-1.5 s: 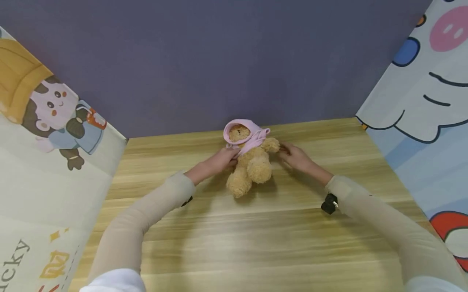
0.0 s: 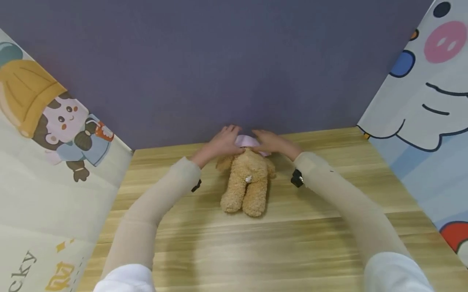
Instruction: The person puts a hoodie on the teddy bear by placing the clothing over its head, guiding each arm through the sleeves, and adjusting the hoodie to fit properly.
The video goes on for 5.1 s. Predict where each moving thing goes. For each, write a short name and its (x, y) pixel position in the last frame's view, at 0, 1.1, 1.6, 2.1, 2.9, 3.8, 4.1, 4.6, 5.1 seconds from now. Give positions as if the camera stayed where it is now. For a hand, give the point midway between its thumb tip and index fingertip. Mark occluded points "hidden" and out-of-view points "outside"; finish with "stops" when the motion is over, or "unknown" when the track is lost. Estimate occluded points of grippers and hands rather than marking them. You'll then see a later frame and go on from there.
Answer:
tan teddy bear: (248, 168) (244, 181) (244, 176) (244, 176) (242, 181) (244, 184) (245, 185) stops
small pink hoodie: (247, 142) (242, 157) (244, 151) (246, 151) (243, 154) (243, 159) (246, 158) (244, 162) (242, 162)
left hand: (244, 139) (239, 161) (242, 148) (242, 150) (242, 151) (243, 158) (245, 157) (244, 161) (239, 161)
right hand: (254, 139) (244, 161) (250, 149) (249, 149) (246, 154) (247, 162) (249, 156) (247, 161) (250, 160)

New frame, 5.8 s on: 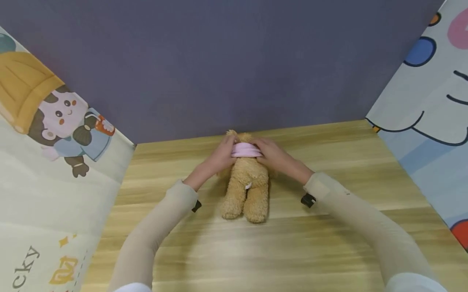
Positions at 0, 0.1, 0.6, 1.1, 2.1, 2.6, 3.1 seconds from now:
tan teddy bear: (247, 172) (248, 172) (256, 153) (262, 145) (257, 146) (258, 147) hidden
small pink hoodie: (246, 150) (247, 150) (253, 130) (256, 125) (254, 138) (253, 138) hidden
left hand: (239, 148) (239, 150) (250, 131) (259, 136) (255, 154) (253, 124) unknown
right hand: (255, 149) (258, 150) (258, 134) (263, 128) (266, 149) (267, 152) unknown

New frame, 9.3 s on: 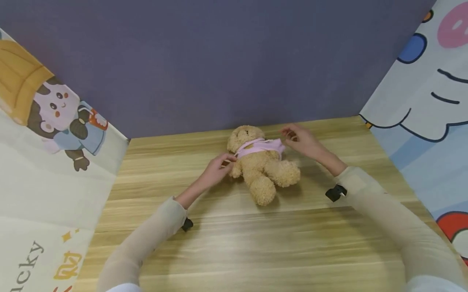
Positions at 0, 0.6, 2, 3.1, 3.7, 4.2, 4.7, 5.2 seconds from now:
tan teddy bear: (257, 161) (261, 163) (257, 144) (252, 141) (252, 145) (252, 144) (252, 150) (254, 153)
small pink hoodie: (261, 146) (260, 149) (254, 132) (248, 130) (243, 135) (250, 134) (252, 139) (254, 143)
left hand: (238, 161) (252, 163) (246, 142) (239, 136) (244, 145) (236, 143) stops
right hand: (281, 140) (277, 160) (268, 137) (256, 133) (251, 137) (266, 141) (269, 151) (273, 156)

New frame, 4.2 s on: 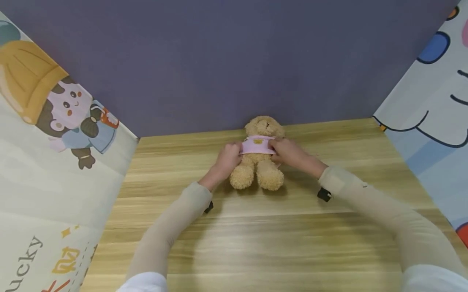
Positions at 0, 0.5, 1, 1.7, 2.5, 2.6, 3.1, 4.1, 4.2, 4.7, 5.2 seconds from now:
tan teddy bear: (258, 156) (258, 161) (260, 165) (261, 173) (262, 175) (260, 174) (258, 173) (255, 172) (255, 172) (249, 170) (260, 168)
small pink hoodie: (257, 145) (259, 151) (260, 155) (262, 164) (263, 166) (261, 165) (257, 164) (255, 161) (254, 161) (245, 159) (248, 154)
left hand: (242, 153) (245, 148) (244, 152) (251, 163) (254, 168) (253, 167) (240, 168) (249, 169) (249, 171) (232, 169) (248, 161)
right hand: (273, 154) (276, 165) (280, 171) (275, 159) (276, 163) (274, 164) (274, 173) (271, 174) (273, 173) (258, 170) (253, 158)

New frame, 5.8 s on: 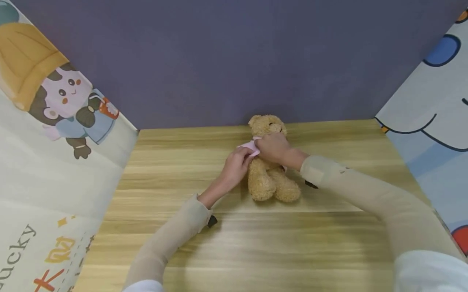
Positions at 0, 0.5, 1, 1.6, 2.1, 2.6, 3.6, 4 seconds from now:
tan teddy bear: (266, 160) (273, 135) (275, 136) (273, 151) (273, 146) (270, 149) (270, 147) (264, 140)
small pink hoodie: (252, 148) (261, 127) (265, 127) (263, 141) (261, 140) (260, 143) (262, 139) (261, 131)
left hand: (257, 154) (245, 135) (252, 130) (250, 147) (245, 141) (242, 138) (246, 144) (245, 125)
right hand: (259, 149) (269, 128) (275, 134) (269, 154) (270, 150) (269, 154) (272, 144) (277, 142)

